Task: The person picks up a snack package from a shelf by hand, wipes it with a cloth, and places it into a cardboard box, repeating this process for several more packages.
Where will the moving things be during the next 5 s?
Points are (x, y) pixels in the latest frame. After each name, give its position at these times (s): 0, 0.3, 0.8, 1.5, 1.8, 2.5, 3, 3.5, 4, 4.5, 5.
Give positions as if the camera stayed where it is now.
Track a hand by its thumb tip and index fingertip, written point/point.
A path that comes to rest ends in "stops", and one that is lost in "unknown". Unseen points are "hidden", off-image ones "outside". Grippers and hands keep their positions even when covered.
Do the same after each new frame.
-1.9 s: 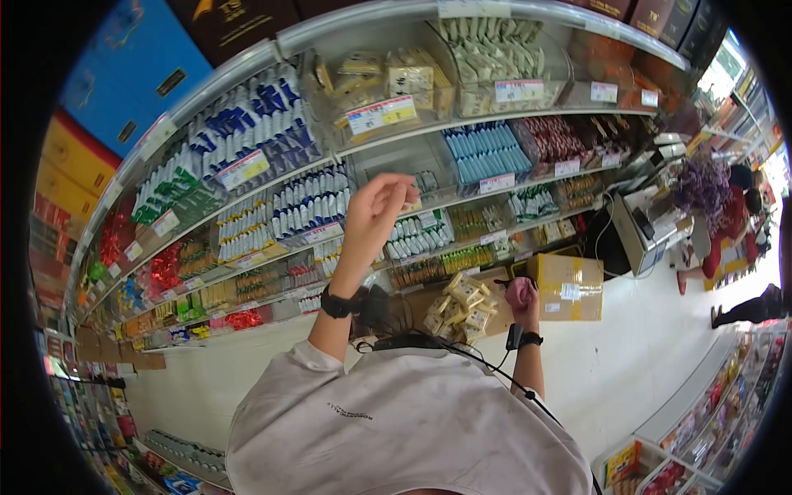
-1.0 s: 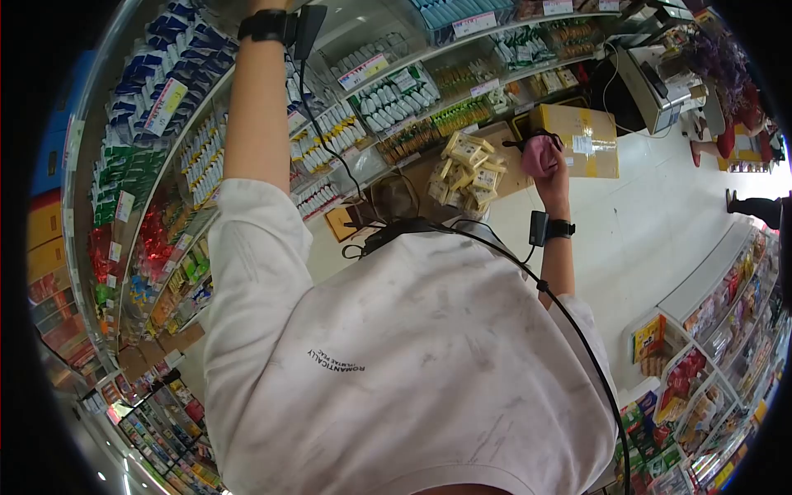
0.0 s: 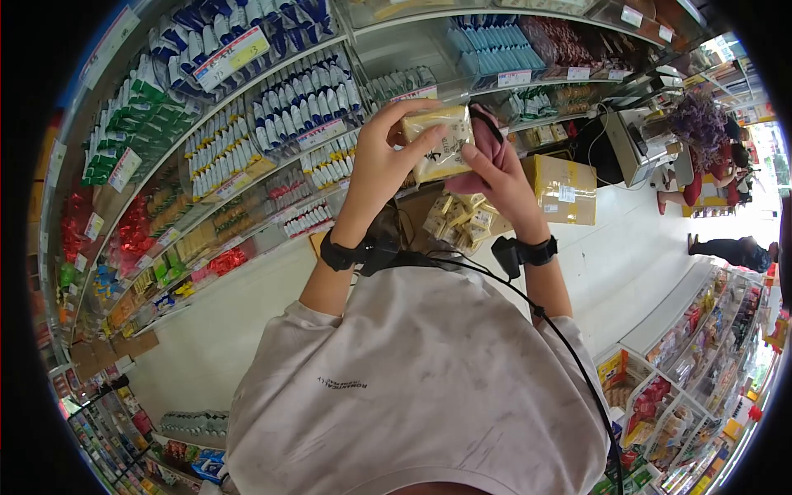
pink and black cloth: (483, 151) (478, 152) (519, 154) (605, 219) (614, 251) (615, 279) (618, 289) (625, 290) (615, 289) (590, 265) (517, 215)
pale yellow snack package: (439, 142) (426, 141) (464, 159) (593, 243) (596, 279) (603, 285) (612, 292) (613, 292) (612, 288) (569, 275) (479, 201)
left hand: (446, 134)/(435, 105) (422, 131)/(410, 109) (447, 156)/(431, 117) (603, 252)/(593, 211) (601, 265)/(591, 247) (611, 286)/(607, 255) (615, 303)/(612, 272) (607, 297)/(609, 268) (620, 295)/(607, 273) (574, 264)/(560, 247) (463, 198)/(453, 183)
right hand: (469, 145)/(471, 111) (451, 150)/(457, 126) (491, 158)/(495, 147) (599, 235)/(590, 208) (605, 262)/(598, 242) (600, 297)/(608, 259) (592, 311)/(605, 275) (607, 301)/(611, 277) (604, 304)/(608, 274) (580, 262)/(583, 263) (504, 209)/(508, 213)

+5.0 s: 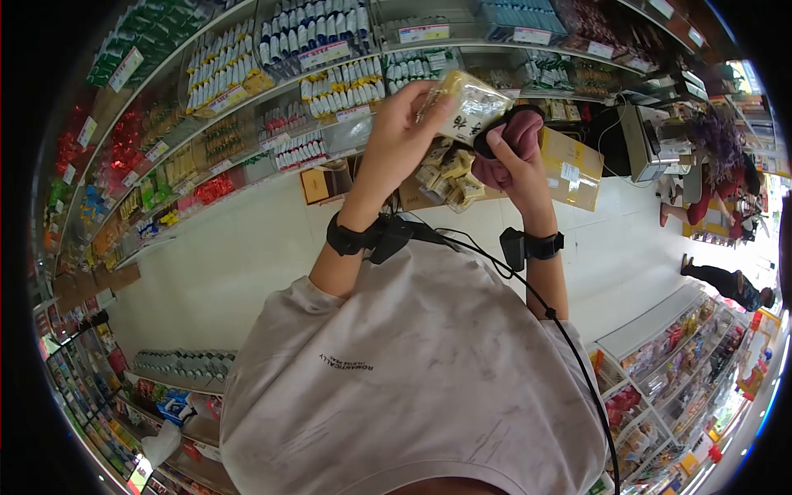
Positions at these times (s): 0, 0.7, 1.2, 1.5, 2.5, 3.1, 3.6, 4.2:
pink and black cloth: (511, 140) (506, 139) (477, 160) (467, 167) (498, 156) (528, 124) (550, 118) (558, 92)
pale yellow snack package: (468, 108) (481, 112) (466, 139) (465, 142) hidden hidden hidden hidden
left hand: (450, 98)/(444, 90) (405, 73)/(408, 69) (358, 112)/(359, 111) (349, 129)/(351, 128) (391, 33)/(401, 33) outside outside unknown
right hand: (497, 129)/(502, 137) (503, 122)/(504, 123) (465, 157)/(468, 160) (456, 165)/(462, 171) (512, 144)/(506, 147) (539, 118)/(537, 107) (551, 115)/(549, 103) (571, 91)/(559, 81)

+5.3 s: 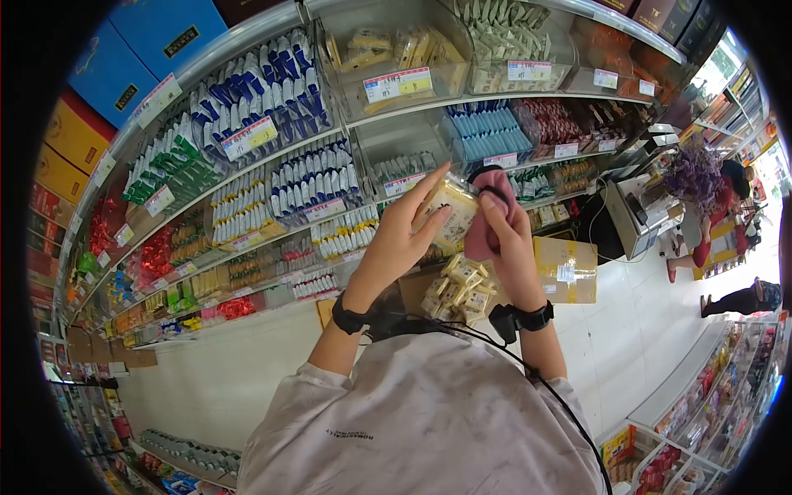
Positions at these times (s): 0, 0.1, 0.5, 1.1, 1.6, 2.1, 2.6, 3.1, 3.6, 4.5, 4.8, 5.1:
pink and black cloth: (489, 210) (486, 214) (504, 214) (491, 189) (487, 198) (499, 198) (489, 207) (485, 220) (505, 203) (493, 211) (488, 224) (488, 234)
pale yellow snack package: (450, 212) (446, 219) (451, 202) (466, 183) (457, 187) (459, 195) (457, 184) (455, 184) (487, 177) (444, 199) (438, 214) (428, 217)
left hand: (451, 213)/(449, 168) (449, 218)/(452, 172) (450, 208)/(447, 161) (477, 203)/(467, 160) (460, 196)/(459, 173) (452, 188)/(448, 167) (454, 197)/(441, 154) (448, 193)/(436, 145) (454, 193)/(451, 171) (429, 194)/(432, 176) (415, 203)/(423, 192) (401, 211)/(406, 198)
right hand: (488, 202)/(480, 194) (477, 208)/(471, 202) (511, 195)/(505, 189) (485, 209)/(478, 177) (493, 182)/(476, 173) (499, 185)/(490, 186) (483, 194)/(480, 192) (473, 209)/(476, 204) (480, 208)/(489, 185) (467, 209)/(483, 197) (466, 219)/(482, 210) (480, 220)/(490, 206)

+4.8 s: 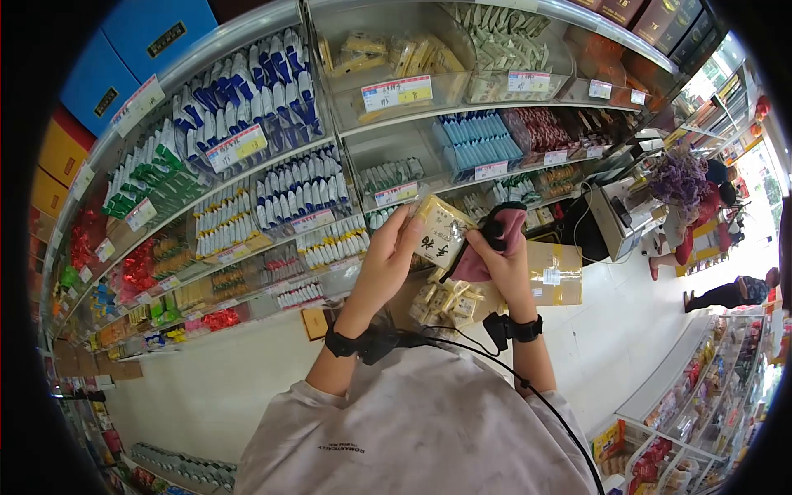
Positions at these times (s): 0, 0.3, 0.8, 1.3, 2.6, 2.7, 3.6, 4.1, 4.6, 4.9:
pink and black cloth: (490, 240) (488, 249) (519, 256) (520, 268) (449, 322) (447, 322) (481, 313) (503, 303) (524, 298) (533, 300)
pale yellow snack package: (441, 231) (430, 235) (441, 235) (503, 248) (438, 316) (436, 315) hidden hidden hidden hidden
left hand: (419, 222)/(425, 209) (404, 230)/(406, 214) (436, 233)/(435, 213) (508, 311)/(522, 294) (449, 388)/(462, 363) (445, 389)/(458, 363) (396, 309)/(403, 296) (407, 103)/(410, 96) (428, 61)/(433, 48) (409, 48)/(403, 40)
right hand: (469, 236)/(483, 226) (481, 235)/(490, 220) (521, 244)/(527, 232) (511, 263)/(511, 256) (447, 329)/(448, 322) (446, 330)/(447, 322) (485, 303)/(485, 296) (514, 296)/(512, 285) (538, 293)/(535, 286) (547, 292)/(544, 284)

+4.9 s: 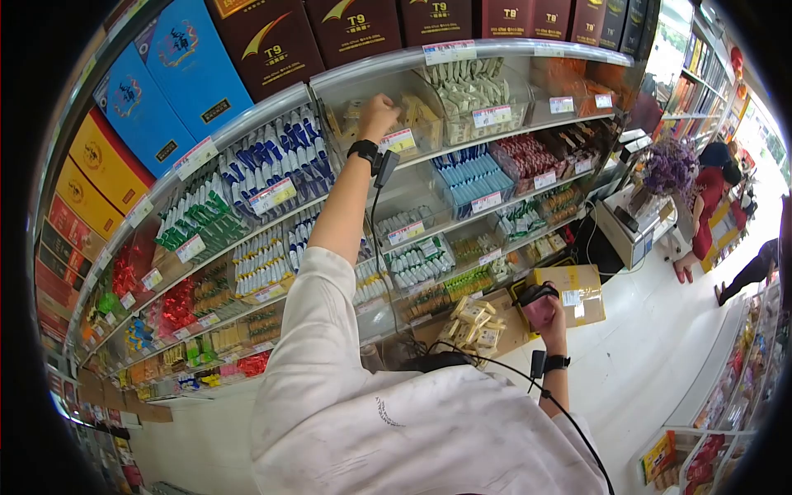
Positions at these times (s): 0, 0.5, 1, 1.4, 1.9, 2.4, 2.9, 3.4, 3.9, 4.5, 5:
pink and black cloth: (538, 307) (530, 292) (512, 232) (508, 221) (528, 236) (498, 221) (509, 204) (518, 249) (536, 231) (538, 234) (500, 231)
pale yellow snack package: hidden (385, 114) (421, 118) (483, 210) (506, 228) (484, 204) (492, 227) (488, 227) (498, 235) (501, 232) (477, 233)
left hand: (395, 110)/(389, 104) (382, 111)/(371, 94) (412, 129)/(407, 113) (475, 197)/(471, 182) (494, 221)/(484, 195) (468, 201)/(499, 204) (504, 232)/(497, 209) (478, 222)/(472, 209) (492, 240)/(480, 231) (491, 240)/(478, 236) (464, 219)/(488, 222)
right hand: (550, 297)/(546, 290) (541, 283)/(537, 272) (530, 225)/(520, 221) (504, 212)/(495, 209) (524, 227)/(520, 218) (493, 254)/(498, 218) (505, 212)/(496, 214) (518, 226)/(512, 229) (525, 221)/(527, 236) (542, 220)/(525, 225) (495, 248)/(494, 234)

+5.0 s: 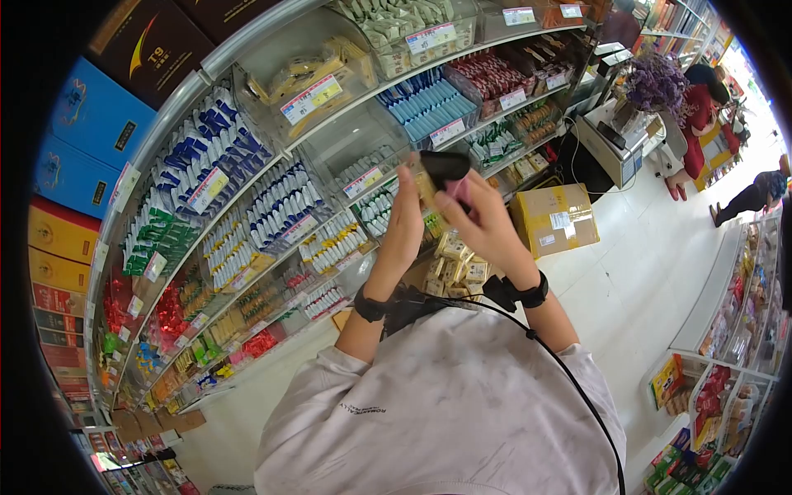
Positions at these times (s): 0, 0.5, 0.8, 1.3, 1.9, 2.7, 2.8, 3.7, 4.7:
pink and black cloth: (449, 176) (456, 154) (468, 177) (488, 191) (514, 199) (467, 252) (464, 256) (482, 252) (484, 203)
pale yellow snack package: (422, 181) (438, 192) (434, 197) (439, 180) (485, 176) (451, 263) (447, 265) hidden hidden
left hand: (400, 169)/(437, 163) (454, 186)/(455, 185) (431, 170)/(427, 178) (425, 171)/(421, 161) (430, 192)/(427, 180) (344, 276)/(347, 269) (341, 283)/(343, 276) (322, 232)/(327, 223) (321, 70)/(314, 55)
right hand: (445, 197)/(442, 180) (457, 162)/(445, 170) (449, 191)/(450, 193) (475, 196)/(473, 188) (503, 191)/(504, 185) (456, 258)/(463, 257) (454, 259)/(461, 258) (469, 250)/(478, 248) (495, 189)/(488, 185)

